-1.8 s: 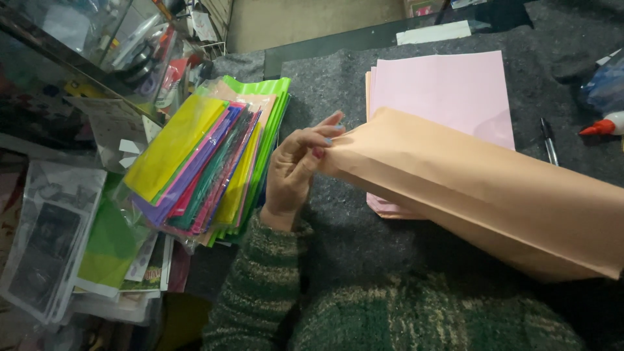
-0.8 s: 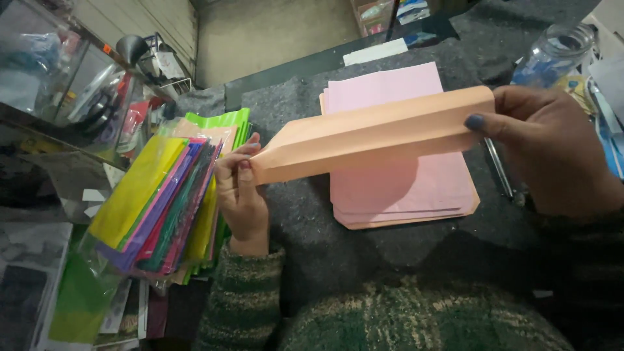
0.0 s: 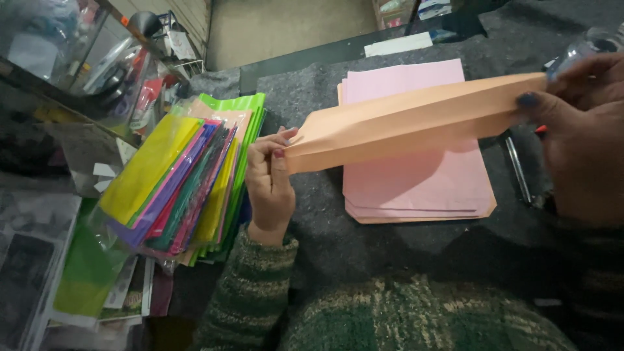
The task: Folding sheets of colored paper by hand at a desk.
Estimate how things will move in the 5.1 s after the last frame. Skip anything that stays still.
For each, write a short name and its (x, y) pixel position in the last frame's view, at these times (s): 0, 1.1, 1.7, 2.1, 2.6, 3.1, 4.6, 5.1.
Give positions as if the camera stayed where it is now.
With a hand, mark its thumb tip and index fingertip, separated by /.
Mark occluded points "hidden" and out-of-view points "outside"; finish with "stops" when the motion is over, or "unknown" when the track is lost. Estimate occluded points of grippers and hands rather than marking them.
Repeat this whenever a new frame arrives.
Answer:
peach paper sheet: (409, 121) (402, 129) (415, 125) (409, 131) (398, 132) (393, 134) (401, 132) (408, 122)
left hand: (279, 149)/(283, 147) (276, 151)/(278, 150) (319, 168)/(316, 158) (310, 164)/(307, 161) (318, 168)/(314, 167) (318, 167)/(314, 166) (301, 160)/(297, 163) (301, 160)/(298, 154)
right hand: (527, 89)/(545, 81) (527, 110)/(526, 109) (534, 87)/(533, 86) (527, 93)/(529, 93) (506, 117)/(503, 104) (452, 141)/(452, 130) (556, 69)/(552, 70) (514, 93)/(519, 81)

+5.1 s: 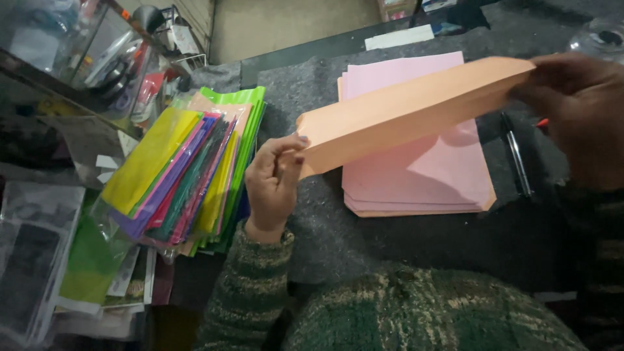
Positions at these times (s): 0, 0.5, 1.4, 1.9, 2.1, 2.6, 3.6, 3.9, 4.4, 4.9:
peach paper sheet: (409, 115) (430, 114) (435, 118) (430, 124) (429, 120) (428, 119) (419, 123) stops
left hand: (301, 153)/(298, 147) (308, 170)/(288, 154) (307, 178)/(299, 169) (303, 176)/(294, 168) (300, 177)/(291, 172) (301, 183)/(293, 177) (308, 181)/(301, 177) (311, 184)/(303, 184) (316, 190)/(309, 192) (318, 195)/(314, 198)
right hand: (519, 86)/(524, 74) (543, 80)/(545, 71) (576, 73)/(578, 78) (551, 112)/(544, 90) (555, 114)/(551, 97) (558, 93)/(559, 93) (544, 112)/(546, 102) (535, 118)/(538, 116) (538, 115)/(534, 119) (540, 110)/(538, 116)

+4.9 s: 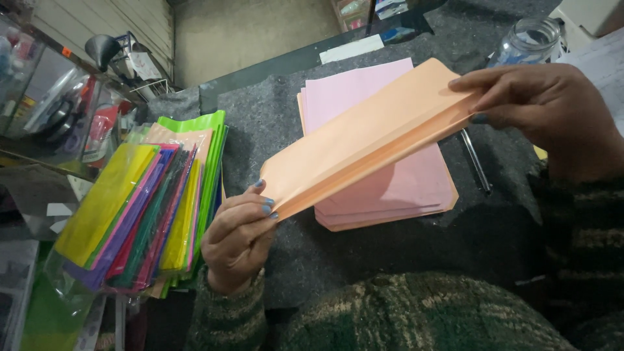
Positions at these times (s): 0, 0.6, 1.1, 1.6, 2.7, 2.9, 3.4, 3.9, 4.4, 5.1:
peach paper sheet: (369, 139) (381, 140) (393, 137) (385, 143) (357, 142) (356, 144) (356, 137) (344, 139) (349, 144) (366, 128)
left hand: (279, 219)/(275, 223) (282, 208)/(274, 207) (274, 196)/(279, 185) (303, 184)/(309, 177) (328, 186)/(328, 175) (323, 186)/(324, 177) (320, 182)/(322, 172) (319, 183)/(321, 170) (322, 186)/(323, 175) (290, 179)/(271, 144)
right hand: (481, 112)/(480, 116) (501, 100)/(501, 101) (511, 119)/(526, 112) (507, 137)/(507, 127) (353, 177)/(356, 175) (371, 166)/(374, 169) (463, 119)/(470, 113) (423, 144)/(419, 135) (375, 173)/(377, 138) (355, 152)/(349, 146)

